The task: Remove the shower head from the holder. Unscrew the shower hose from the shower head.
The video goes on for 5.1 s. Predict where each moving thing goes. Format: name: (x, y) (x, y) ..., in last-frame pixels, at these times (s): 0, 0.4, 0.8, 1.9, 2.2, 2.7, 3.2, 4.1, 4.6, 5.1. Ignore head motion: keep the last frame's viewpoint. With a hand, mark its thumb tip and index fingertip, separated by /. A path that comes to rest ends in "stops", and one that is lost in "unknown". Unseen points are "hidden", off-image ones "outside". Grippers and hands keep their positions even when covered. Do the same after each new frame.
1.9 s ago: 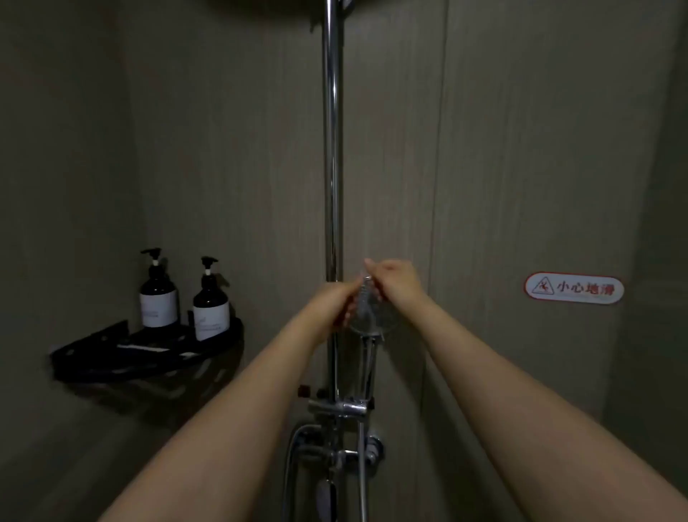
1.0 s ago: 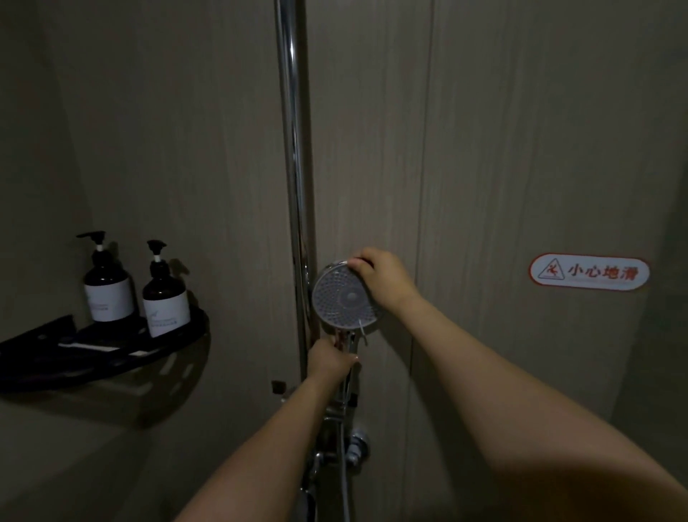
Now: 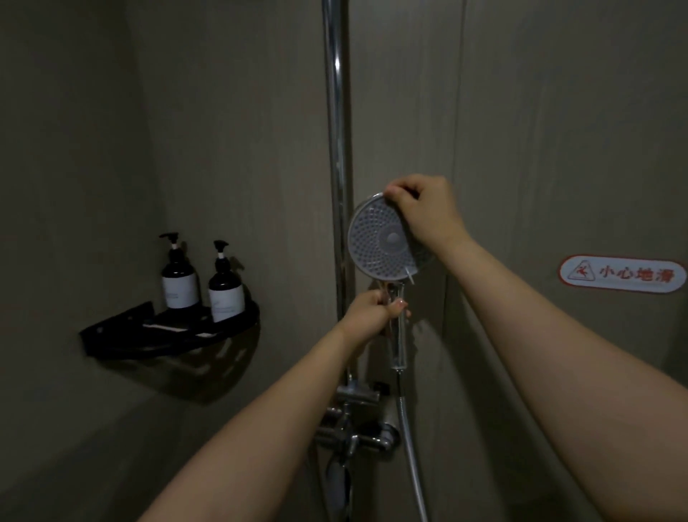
round chrome handheld shower head: (388, 250) (273, 259) (109, 259) (41, 258) (31, 266) (39, 271) stops
flexible metal shower hose: (411, 457) (310, 489) outside (192, 504) (214, 510) (217, 496) (207, 503) (205, 508) (202, 513) (203, 513)
left hand: (403, 300)/(409, 306) (295, 313)/(297, 318) (141, 324)/(141, 330) (95, 316)/(103, 321) (98, 315)/(104, 320) stops
right hand: (388, 188)/(384, 187) (263, 184)/(263, 180) (197, 342)/(179, 364) (125, 407)/(105, 419) (134, 401)/(130, 409) (144, 417)/(139, 412) (139, 401)/(129, 407) (137, 401)/(118, 410) (143, 398)/(126, 408) (137, 402)/(122, 409)

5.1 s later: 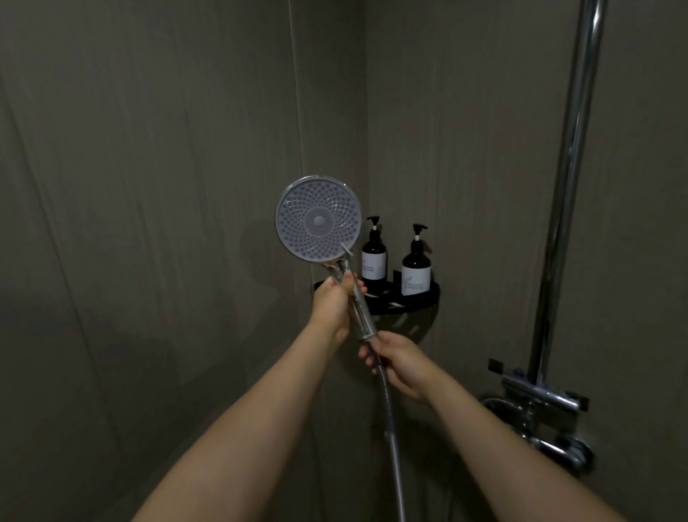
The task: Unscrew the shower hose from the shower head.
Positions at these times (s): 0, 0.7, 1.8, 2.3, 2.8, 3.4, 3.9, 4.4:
flexible metal shower hose: (393, 447) (388, 445) (388, 447) (386, 444) (389, 446) (391, 450) (388, 454) (391, 461)
right hand: (367, 342)/(362, 343) (364, 344)/(365, 339) (374, 332)/(361, 336) (365, 330)/(360, 333) (364, 338)/(363, 339) (376, 331)/(363, 336) (384, 327)/(364, 334) (376, 336)/(371, 341)

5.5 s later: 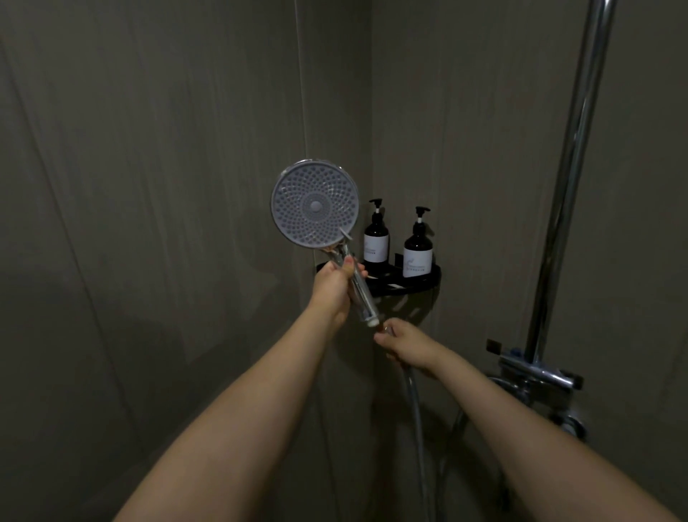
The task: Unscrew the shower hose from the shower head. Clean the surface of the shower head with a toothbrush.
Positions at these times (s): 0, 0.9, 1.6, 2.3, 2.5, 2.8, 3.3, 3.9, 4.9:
round chrome handheld shower head: (319, 219) (444, 251) (508, 282) (482, 282) (480, 282) (486, 283) (477, 278) (361, 254) (300, 253)
flexible metal shower hose: (419, 441) (488, 450) (611, 494) (574, 474) (577, 472) (584, 476) (576, 469) (461, 383) (461, 383)
left hand: (349, 259)/(356, 263) (453, 299)/(462, 302) (521, 327)/(531, 330) (494, 325)/(503, 325) (495, 324)/(504, 325) (500, 324)/(509, 326) (491, 320)/(499, 321) (375, 291)/(383, 296) (314, 289)/(320, 291)
right hand: (373, 338)/(377, 339) (475, 366)/(471, 347) (582, 374)/(585, 360) (554, 371)/(556, 378) (561, 373)/(557, 379) (558, 373)/(556, 375) (556, 361)/(567, 366) (404, 262)/(408, 267) (372, 281)/(376, 283)

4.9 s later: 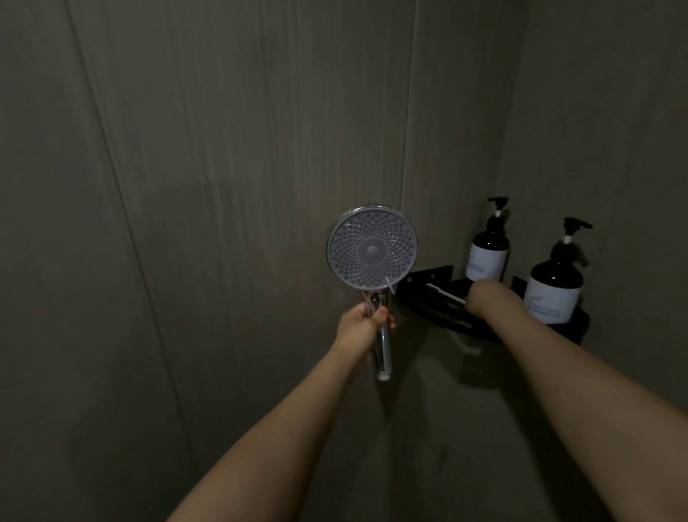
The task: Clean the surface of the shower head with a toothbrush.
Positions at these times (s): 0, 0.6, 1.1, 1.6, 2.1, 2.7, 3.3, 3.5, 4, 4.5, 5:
round chrome handheld shower head: (373, 262) (384, 248) (414, 258) (405, 263) (400, 262) (394, 266) (399, 264) (400, 264) (414, 268) (424, 274) (420, 265)
white toothbrush: (448, 294) (454, 190) (420, 223) (426, 219) (409, 248) (441, 256) (425, 298) (408, 289) (440, 237) (436, 233) (454, 223)
left hand: (383, 311)/(389, 318) (393, 297)/(398, 299) (419, 314)/(418, 329) (410, 316)/(406, 335) (401, 314)/(398, 333) (398, 319)/(394, 336) (403, 318)/(401, 336) (404, 317)/(405, 333) (409, 318)/(408, 338) (417, 322)/(412, 343) (415, 317)/(410, 338)
right hand: (469, 312)/(474, 316) (477, 216)/(465, 229) (446, 236)/(454, 264) (453, 227)/(467, 258) (429, 262)/(443, 293) (466, 272)/(477, 302) (462, 298)/(479, 319) (438, 293)/(457, 306) (462, 252)/(473, 279) (453, 247)/(463, 277) (471, 243)/(477, 276)

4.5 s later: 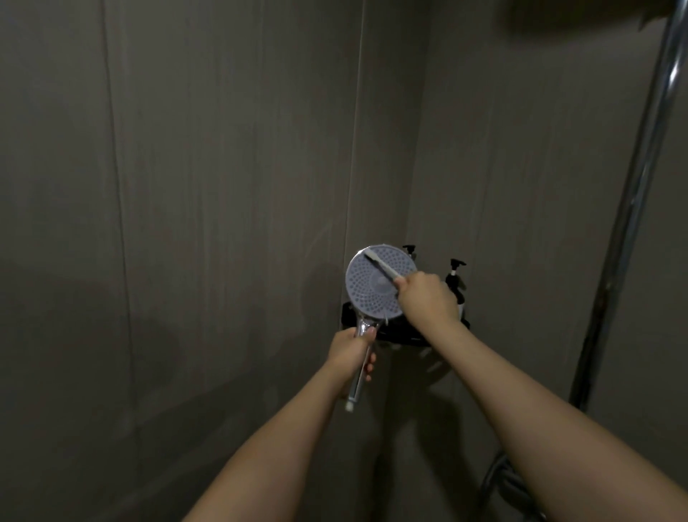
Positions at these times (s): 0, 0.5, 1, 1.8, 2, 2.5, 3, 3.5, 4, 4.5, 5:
round chrome handheld shower head: (377, 294) (375, 288) (372, 288) (360, 288) (368, 293) (369, 293) (373, 290) (364, 291) (375, 318) (369, 366) (388, 440)
white toothbrush: (385, 266) (396, 259) (385, 284) (397, 314) (412, 281) (401, 281) (390, 267) (394, 308) (434, 330) (403, 396) (421, 482)
left hand: (374, 328)/(373, 342) (373, 324)/(372, 338) (371, 324)/(372, 338) (365, 325)/(364, 337) (368, 329)/(369, 341) (368, 328)/(368, 340) (371, 326)/(372, 340) (369, 328)/(370, 342) (381, 357)/(381, 371) (376, 411)/(381, 425) (394, 489)/(398, 505)
right hand: (397, 274)/(402, 294) (408, 271)/(411, 292) (400, 296)/(404, 313) (421, 314)/(426, 333) (426, 293)/(430, 315) (412, 295)/(414, 316) (395, 281)/(396, 304) (412, 316)/(420, 334) (444, 345)/(454, 373) (420, 410)/(425, 424) (433, 505)/outside

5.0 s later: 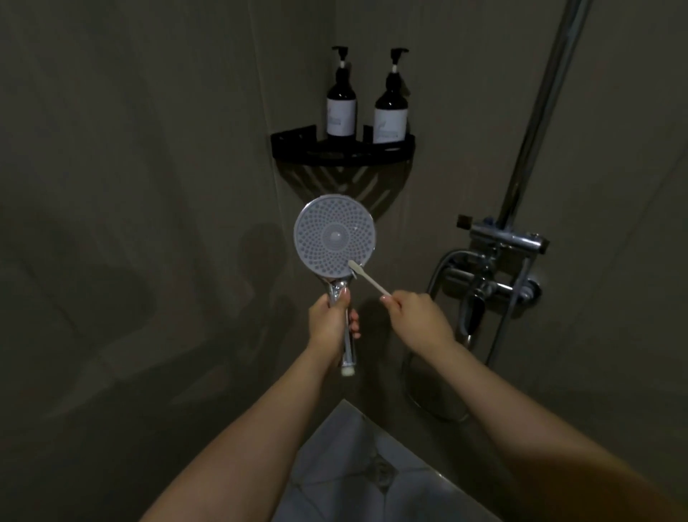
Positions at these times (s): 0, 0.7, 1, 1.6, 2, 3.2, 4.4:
round chrome handheld shower head: (335, 250) (382, 331) (384, 312) (392, 275) (400, 273) (399, 271) (398, 297)
white toothbrush: (371, 280) (425, 346) (449, 297) (472, 262) (474, 250) (490, 239) (482, 305)
left hand: (346, 289)/(351, 300) (390, 357)/(395, 366) (394, 342)/(398, 350) (403, 308)/(407, 317) (409, 306)/(413, 315) (406, 305)/(411, 313) (406, 330)/(409, 339)
right hand: (383, 293)/(388, 309) (425, 354)/(437, 367) (452, 308)/(458, 315) (466, 268)/(484, 287) (475, 262)/(481, 279) (480, 265)/(485, 271) (471, 317)/(468, 315)

